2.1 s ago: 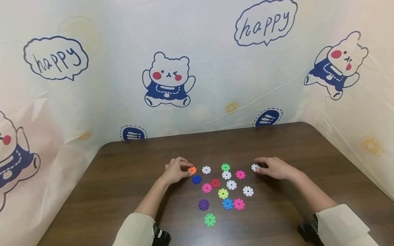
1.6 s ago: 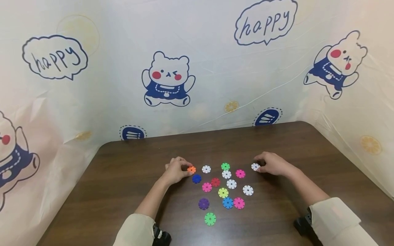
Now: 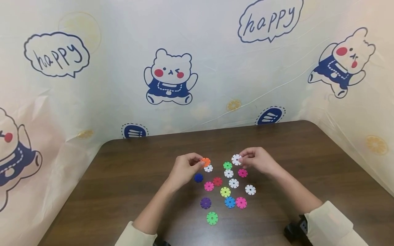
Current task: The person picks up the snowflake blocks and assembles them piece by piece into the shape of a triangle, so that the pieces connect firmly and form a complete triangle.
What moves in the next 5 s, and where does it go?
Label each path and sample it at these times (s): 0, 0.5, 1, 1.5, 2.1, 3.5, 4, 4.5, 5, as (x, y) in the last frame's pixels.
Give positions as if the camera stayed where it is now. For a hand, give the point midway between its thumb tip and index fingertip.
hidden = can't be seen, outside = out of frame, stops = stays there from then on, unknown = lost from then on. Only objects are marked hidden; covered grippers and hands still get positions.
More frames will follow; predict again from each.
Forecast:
orange snowflake block: (206, 162) (215, 166) (216, 167) (215, 167) (215, 169) (210, 165) (208, 163) (205, 162) (203, 163)
white snowflake block: (236, 160) (227, 164) (226, 166) (225, 167) (223, 169) (218, 165) (216, 163) stops
magenta snowflake block: (243, 173) (243, 173) (243, 173) hidden hidden (242, 172) (240, 168) (228, 158) (223, 160)
left hand: (199, 164) (209, 170) (210, 170) (210, 170) (209, 172) (203, 169) (201, 167) (199, 165) (198, 166)
right hand: (234, 160) (224, 165) (223, 167) (222, 168) (221, 171) (237, 173) (237, 167) (227, 159) (222, 161)

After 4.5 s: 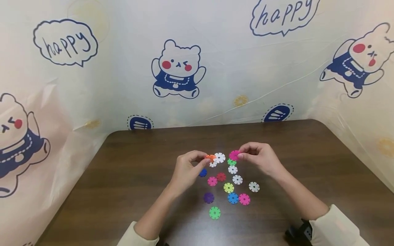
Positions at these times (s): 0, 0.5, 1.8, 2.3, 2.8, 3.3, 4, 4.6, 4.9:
orange snowflake block: (211, 158) (209, 159) (208, 161) (206, 160) (202, 166) (201, 166) (200, 164) (201, 165) (202, 166)
white snowflake block: (220, 158) (219, 159) (217, 162) (216, 161) (210, 166) (209, 166) (209, 164) (210, 165) (211, 166)
magenta snowflake block: (235, 155) (229, 156) (226, 159) (224, 159) (219, 164) (218, 164) (218, 161) (220, 163) (221, 164)
white snowflake block: (254, 187) (254, 187) (254, 187) (254, 187) (254, 187) (254, 187) (254, 186) (237, 164) (233, 162)
left hand: (205, 161) (203, 162) (204, 164) (206, 161) (213, 166) (211, 168) (210, 164) (212, 167) (214, 168)
right hand: (233, 156) (228, 157) (223, 161) (223, 161) (218, 166) (228, 174) (247, 186) (235, 166) (230, 164)

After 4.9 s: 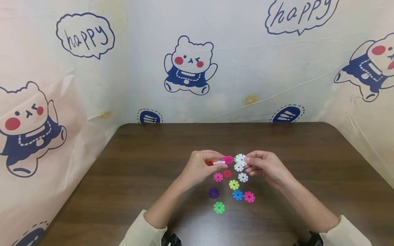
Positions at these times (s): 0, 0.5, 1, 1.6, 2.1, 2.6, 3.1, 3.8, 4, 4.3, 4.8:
orange snowflake block: (210, 161) (210, 162) (209, 161) (207, 162) (206, 159) (206, 160) (208, 159) (204, 159) stops
white snowflake block: (219, 162) (219, 162) (213, 164) (212, 164) (211, 162) (211, 162) (212, 162) hidden hidden hidden hidden
magenta snowflake block: (228, 160) (227, 162) (226, 162) (225, 163) (224, 160) (224, 160) (225, 160) (222, 159) stops
white snowflake block: (240, 159) (237, 163) (234, 164) (232, 165) (230, 161) (231, 162) (232, 162) (228, 160) stops
green snowflake block: (235, 159) (235, 159) (235, 159) (235, 159) (235, 159) (235, 159) (239, 158) (244, 152) (242, 155) (237, 158) (236, 159)
left hand: (222, 164) (222, 165) (221, 165) (220, 165) (218, 162) (218, 162) (219, 162) (215, 161) stops
right hand: (238, 161) (235, 164) (232, 165) (234, 166) (238, 168) (234, 158) (234, 159) (242, 152) (241, 155) (237, 159) (236, 159)

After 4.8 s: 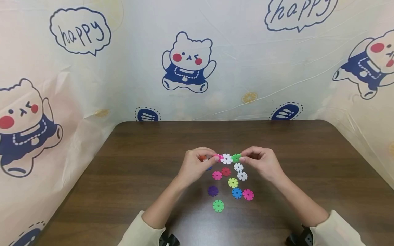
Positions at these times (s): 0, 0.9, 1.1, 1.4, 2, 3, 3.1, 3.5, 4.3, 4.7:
orange snowflake block: (202, 158) (205, 154) (209, 148) (211, 146) hidden (212, 177) (214, 175) (220, 171) stops
white snowflake block: hidden (214, 154) (218, 150) (220, 149) hidden (215, 172) (216, 171) (219, 166) stops
magenta snowflake block: (220, 157) (223, 154) (227, 150) (229, 149) (218, 157) (218, 169) (217, 166) stops
white snowflake block: (227, 159) (232, 155) (236, 152) (237, 151) (227, 157) (220, 162) (220, 159) stops
green snowflake block: (236, 158) (241, 155) (245, 153) (246, 153) (235, 158) (224, 155) (222, 152) (219, 149) stops
pink snowflake block: (248, 194) (248, 194) (248, 194) (248, 194) (248, 194) (248, 194) (248, 194) (248, 194) (248, 193) (240, 161)
left hand: (213, 159) (210, 152) (206, 149) (205, 149) (223, 155) (218, 157) (216, 155) (212, 152) stops
right hand: (235, 158) (239, 156) (242, 154) (244, 154) (234, 158) (233, 170) (236, 181) (243, 193) (242, 194) (236, 162)

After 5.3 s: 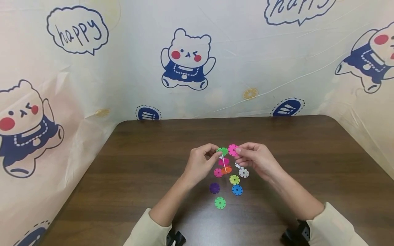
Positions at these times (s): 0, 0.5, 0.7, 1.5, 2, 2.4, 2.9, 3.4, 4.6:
white snowflake block: (244, 173) (244, 173) (244, 173) (244, 173) (243, 172) (243, 170) (244, 170) (243, 165) (239, 153)
right hand: (230, 151) (230, 153) (229, 155) (235, 161) (238, 173) (238, 171) (239, 171) (240, 163) (236, 152)

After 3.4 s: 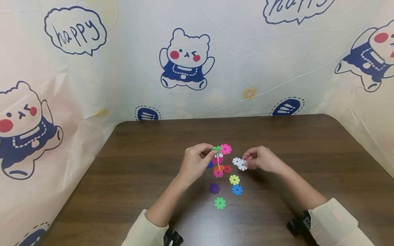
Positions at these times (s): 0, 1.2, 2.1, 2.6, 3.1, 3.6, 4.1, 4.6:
magenta snowflake block: (218, 160) (220, 163) (215, 160) (211, 155) (212, 158) stops
white snowflake block: (217, 155) (219, 158) (216, 155) (211, 149) (212, 152) stops
green snowflake block: (217, 149) (219, 152) (216, 149) (210, 142) (212, 145) stops
pink snowflake block: (226, 149) (228, 153) (225, 150) (219, 143) (221, 146) stops
white snowflake block: (243, 165) (238, 153) (234, 150) (228, 140) (229, 144) stops
white snowflake block: (236, 161) (236, 161) (236, 161) (236, 161) (236, 161) (239, 156) (243, 145) (240, 145)
left hand: (211, 153) (214, 155) (211, 153) (206, 146) (206, 149) stops
right hand: (239, 163) (235, 152) (232, 155) (234, 157) (231, 161) (236, 155) (239, 146) (237, 146)

